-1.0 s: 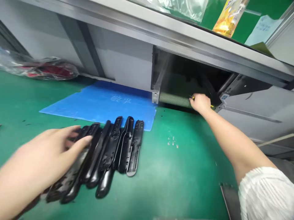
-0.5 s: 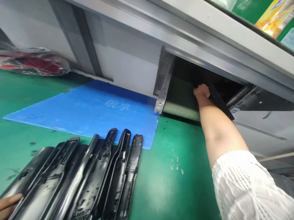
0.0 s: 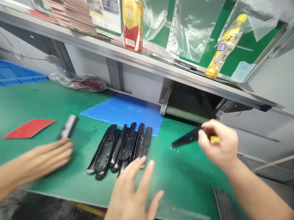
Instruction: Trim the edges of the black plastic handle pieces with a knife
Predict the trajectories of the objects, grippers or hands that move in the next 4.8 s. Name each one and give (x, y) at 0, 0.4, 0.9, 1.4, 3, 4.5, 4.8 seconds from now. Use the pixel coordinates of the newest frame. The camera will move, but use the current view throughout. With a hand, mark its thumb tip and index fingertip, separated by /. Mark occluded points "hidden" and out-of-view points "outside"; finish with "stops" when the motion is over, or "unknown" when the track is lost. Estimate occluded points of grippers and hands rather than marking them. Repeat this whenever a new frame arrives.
yellow utility knife: (215, 140) outside hidden outside outside outside outside
black plastic handle piece: (191, 136) outside hidden hidden outside hidden hidden
right hand: (199, 130)/(200, 132) outside unknown

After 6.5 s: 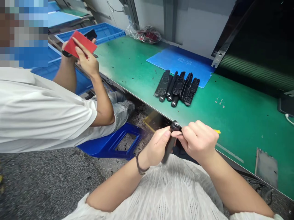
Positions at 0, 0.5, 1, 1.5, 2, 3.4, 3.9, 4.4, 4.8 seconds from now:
yellow utility knife: (202, 131) (209, 127) (203, 129) (195, 138) (187, 146) (179, 150) (178, 147) (185, 148) (191, 149)
black plastic handle piece: (170, 142) (171, 148) (170, 147) (170, 139) (164, 128) (161, 127) (158, 144) (160, 146) (161, 144)
left hand: (170, 129)/(174, 142) (172, 131)/(175, 144) (172, 126)/(177, 139) (169, 115)/(173, 130) (160, 104)/(169, 117) (152, 119)/(147, 113) (157, 137)/(157, 143) (159, 138)/(158, 143) (160, 135)/(158, 143)
right hand: (174, 133)/(187, 141) (177, 134)/(191, 130) (173, 133)/(188, 135) (167, 147)/(182, 143) (159, 161)/(176, 154) (168, 144)/(169, 146) (165, 162)/(171, 150) (158, 166)/(177, 158) (161, 162)/(179, 158)

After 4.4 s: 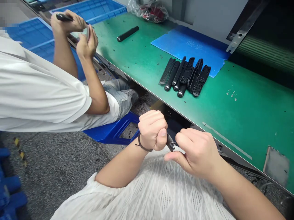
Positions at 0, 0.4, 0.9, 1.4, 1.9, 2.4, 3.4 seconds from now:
yellow utility knife: (194, 142) (201, 143) (204, 135) (210, 134) (209, 127) (209, 129) (208, 131)
black plastic handle piece: (166, 138) (167, 135) (168, 128) (171, 132) (171, 140) (171, 142) (167, 123)
left hand: (166, 130)/(164, 134) (167, 126)/(164, 134) (171, 116)/(164, 134) (175, 118)/(164, 132) (181, 122)/(174, 136) (183, 125)/(174, 141) (186, 128)/(173, 128)
right hand: (165, 159)/(183, 152) (167, 155)/(186, 151) (193, 135)/(187, 137) (174, 139)/(192, 140) (182, 127)/(195, 134) (184, 130)/(198, 128) (197, 130)/(199, 129)

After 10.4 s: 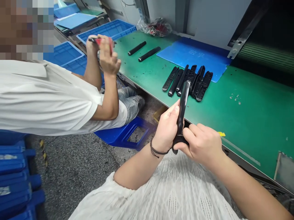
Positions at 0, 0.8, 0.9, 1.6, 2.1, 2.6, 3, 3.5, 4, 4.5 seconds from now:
yellow utility knife: (206, 134) (191, 133) (192, 135) (185, 144) (193, 139) (201, 134) (207, 132) (207, 127) (208, 122) (201, 129)
black plastic handle piece: (181, 116) (158, 110) (155, 111) (168, 137) (170, 142) (170, 140) (173, 132) (172, 145) (172, 146) (172, 139)
left hand: (179, 105)/(184, 98) (152, 100)/(156, 106) (149, 100)/(153, 104) (168, 127)/(170, 129) (171, 132)/(166, 137) (167, 128)/(166, 138) (169, 121)/(170, 139) (173, 125)/(175, 142) (172, 126)/(175, 143) (170, 115)/(173, 135)
right hand: (173, 145)/(189, 139) (174, 136)/(176, 130) (180, 131)/(170, 124) (172, 147)/(176, 144) (168, 160)/(182, 148) (167, 155)/(184, 148) (171, 136)/(188, 139) (183, 133)/(191, 129) (176, 130)/(192, 131) (169, 140)/(184, 136)

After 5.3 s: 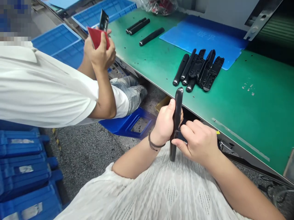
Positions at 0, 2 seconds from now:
yellow utility knife: (200, 131) (189, 133)
right hand: (172, 141)/(184, 138) (184, 127)/(181, 122)

